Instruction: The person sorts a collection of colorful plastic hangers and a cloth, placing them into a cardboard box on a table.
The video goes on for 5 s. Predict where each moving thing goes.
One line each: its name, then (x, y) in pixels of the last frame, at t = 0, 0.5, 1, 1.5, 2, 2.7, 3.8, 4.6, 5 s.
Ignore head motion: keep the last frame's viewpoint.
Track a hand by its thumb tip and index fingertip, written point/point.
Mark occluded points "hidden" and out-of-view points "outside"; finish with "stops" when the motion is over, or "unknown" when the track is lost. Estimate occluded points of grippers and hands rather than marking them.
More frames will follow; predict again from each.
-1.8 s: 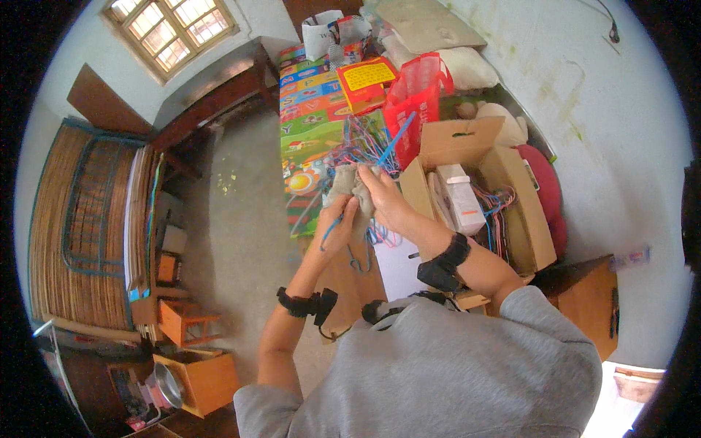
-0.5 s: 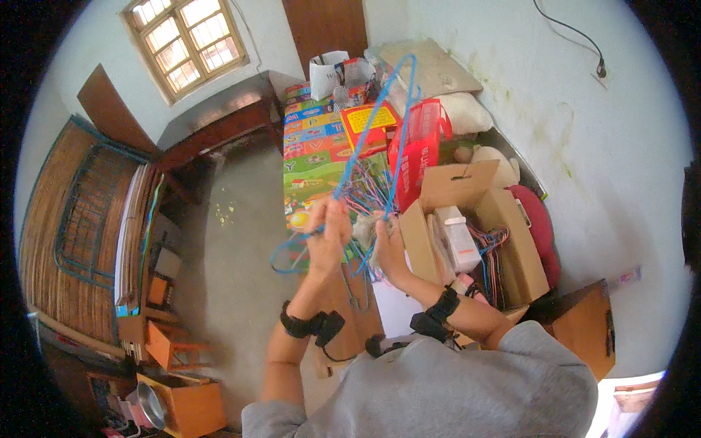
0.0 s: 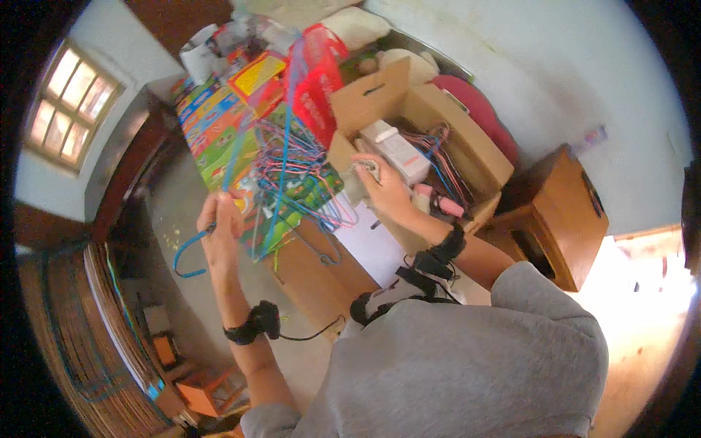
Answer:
grey cloth: (359, 181) (449, 233) (483, 180) (470, 193) (450, 203) (472, 179) (366, 257) (324, 212) (322, 282)
light blue hanger: (261, 175) (384, 169) (448, 121) (436, 146) (428, 167) hidden hidden hidden hidden
dark teal hanger: (312, 235) (312, 235) (312, 235) (312, 235) (312, 235) (312, 235) (266, 234) (352, 281) (308, 307)
left hand: (227, 197)/(240, 201) (427, 209)/(423, 193) (466, 122)/(455, 115) (443, 145)/(435, 137) (434, 150)/(421, 151) (353, 199)/(351, 203) (316, 245)/(312, 247) (354, 299)/(357, 306) (306, 297)/(314, 301)
right hand: (358, 175)/(357, 160) (451, 227)/(450, 215) (478, 157)/(478, 159) (460, 169)/(461, 172) (444, 188)/(445, 192) (458, 157)/(458, 157) (367, 238)/(366, 230) (325, 188)/(317, 188) (310, 266)/(306, 265)

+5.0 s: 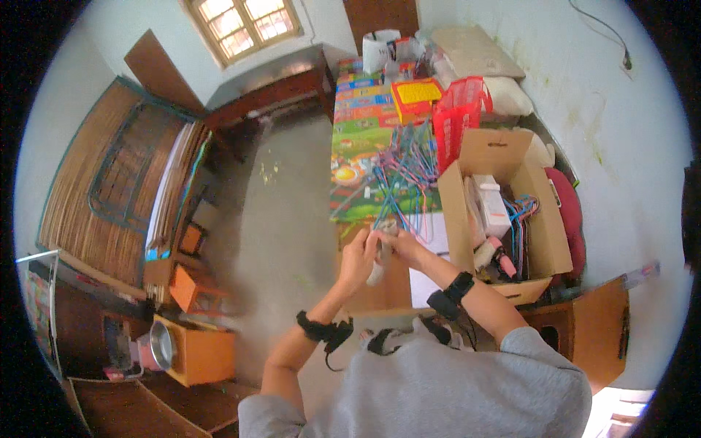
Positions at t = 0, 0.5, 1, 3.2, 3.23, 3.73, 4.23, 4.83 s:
grey cloth: (381, 250) (380, 172) (414, 205) (463, 283) (467, 280) (547, 276) (551, 287) (553, 280)
dark teal hanger: (386, 208) (343, 233) (314, 249) (408, 251) (416, 247) (546, 179) (552, 196) (539, 196)
left hand: (371, 235)/(371, 246) (310, 252)/(306, 262) (259, 260)/(257, 259) (441, 274)/(434, 265) (448, 272)/(442, 264) (518, 207)/(524, 201) (511, 233)/(515, 217) (512, 233)/(516, 211)
right hand: (382, 230)/(379, 230) (379, 182)/(388, 162) (407, 199)/(414, 192) (451, 291)/(461, 275) (454, 288)/(464, 273) (547, 242)/(549, 241) (552, 260)/(552, 264) (549, 240)/(549, 245)

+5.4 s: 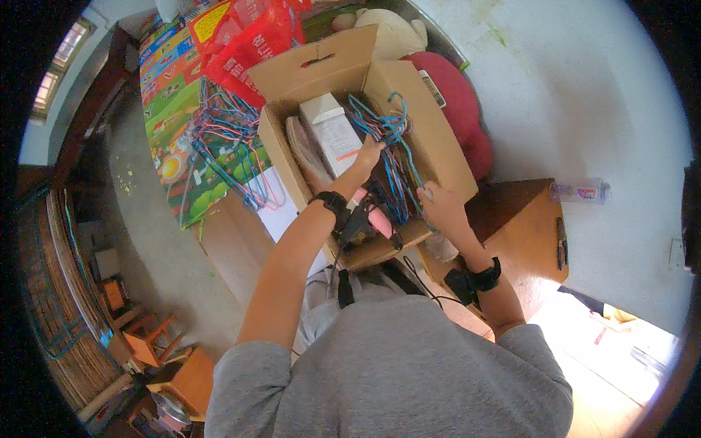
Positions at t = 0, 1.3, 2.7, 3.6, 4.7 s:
grey cloth: (440, 241) (409, 224) (418, 190) (228, 256) (245, 244)
dark teal hanger: (392, 142) (383, 167) hidden hidden hidden
teal blue hanger: hidden hidden hidden (215, 191) (238, 177)
bundle of colorful hangers: (389, 164) (383, 154) stops
left hand: (379, 143)/(378, 137) (368, 129)/(365, 142) (344, 155)/(347, 145) (222, 246)/(228, 242) (243, 242)/(242, 248)
right hand: (421, 193)/(426, 194) (379, 204)/(385, 202) (401, 154)/(397, 157) (254, 257)/(262, 247) (262, 174)/(281, 152)

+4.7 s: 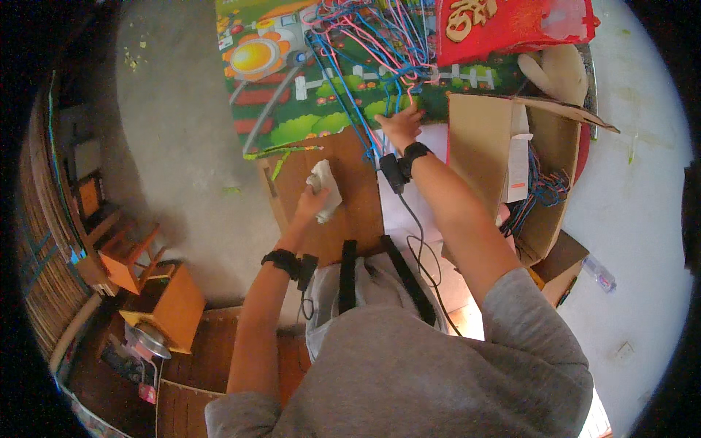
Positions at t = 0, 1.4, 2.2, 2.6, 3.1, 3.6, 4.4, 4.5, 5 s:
grey cloth: (324, 189) (309, 254) (304, 302) (337, 298) (383, 388) (482, 273) (541, 313) (525, 313) (408, 234)
teal blue hanger: (367, 115) (369, 263) (436, 306) (515, 274) (526, 263) (586, 255) (558, 242) (550, 252) (526, 219)
left hand: (327, 190)/(314, 190) (293, 259)/(284, 227) (274, 302)/(257, 298) (284, 338)/(255, 281) outside/(266, 406) (501, 277)/(491, 240) (537, 316)/(551, 302) (528, 317)/(536, 303) (414, 247)/(400, 223)
right hand: (382, 117)/(419, 105) (399, 255)/(400, 233) (479, 325)/(471, 307) (569, 320)/(550, 306) (568, 302)/(537, 298) (627, 330)/(589, 325) (581, 334)/(593, 261) (574, 332)/(588, 265) (548, 240)/(529, 206)

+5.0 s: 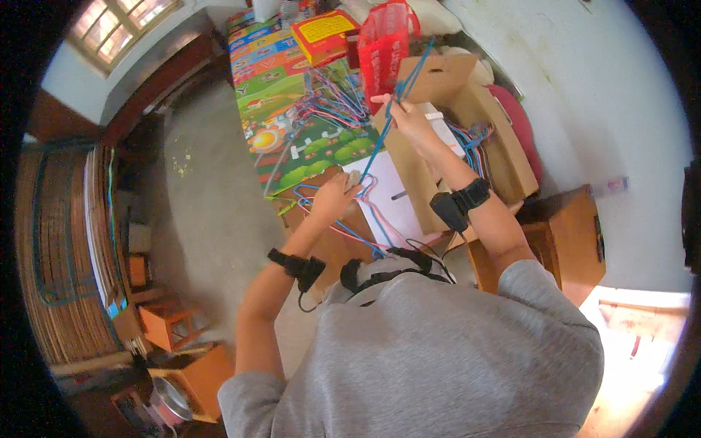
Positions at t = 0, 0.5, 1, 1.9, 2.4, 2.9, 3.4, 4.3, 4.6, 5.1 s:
grey cloth: (353, 183) (330, 245) (316, 218) (419, 163) (453, 145) (444, 158) (439, 162) (400, 142) (377, 169) (407, 221)
teal blue hanger: (392, 115) (395, 182) (400, 175) (539, 164) (537, 158) (492, 142) (461, 153) hidden hidden hidden
bundle of colorful hangers: (473, 148) (473, 148) (473, 148) (473, 148) (464, 169) (455, 164) (450, 153) (468, 144) stops
left hand: (359, 188)/(346, 179) (329, 226)/(328, 229) (362, 214)/(351, 203) (493, 145)/(493, 139) (469, 157)/(466, 155) (457, 161)/(458, 155) (457, 162)/(456, 157) (404, 104)/(395, 110) (358, 147)/(370, 151) (338, 220)/(338, 226)
right hand: (386, 100)/(376, 102) (386, 173)/(383, 177) (367, 178)/(365, 191) (554, 156)/(546, 163) (546, 157)/(538, 163) (491, 128)/(490, 139) (460, 154)/(459, 150) (483, 140)/(479, 134) (377, 176)/(376, 142) (402, 218)/(406, 199)

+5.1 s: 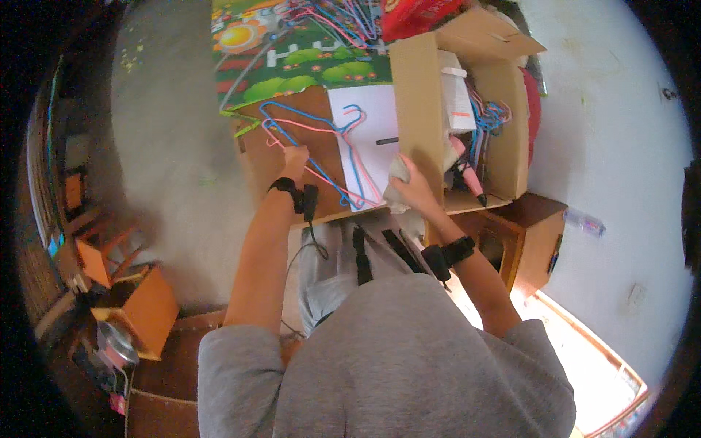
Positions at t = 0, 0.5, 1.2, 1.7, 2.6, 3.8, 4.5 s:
grey cloth: (396, 184) (406, 163) (415, 114) (467, 68) (484, 44) (462, 105) (474, 61)
bright blue hanger: (320, 148) (331, 126) (360, 21) outside (483, 15) (432, 47) (386, 59)
pink hanger: (329, 157) (329, 157) (371, 102) (396, 62) (374, 39) (277, 130) (322, 177)
left hand: (303, 146)/(301, 153) (318, 113)/(327, 124) outside/(322, 27) (362, 8)/outside (359, 91)/(358, 77) (261, 149)/(256, 151) (390, 45)/(355, 43)
right hand: (392, 180)/(400, 156) (405, 155)/(419, 140) (436, 86)/(406, 75) (477, 47)/(450, 31) (510, 19)/(494, 5) (474, 75)/(461, 63) (462, 69)/(465, 38)

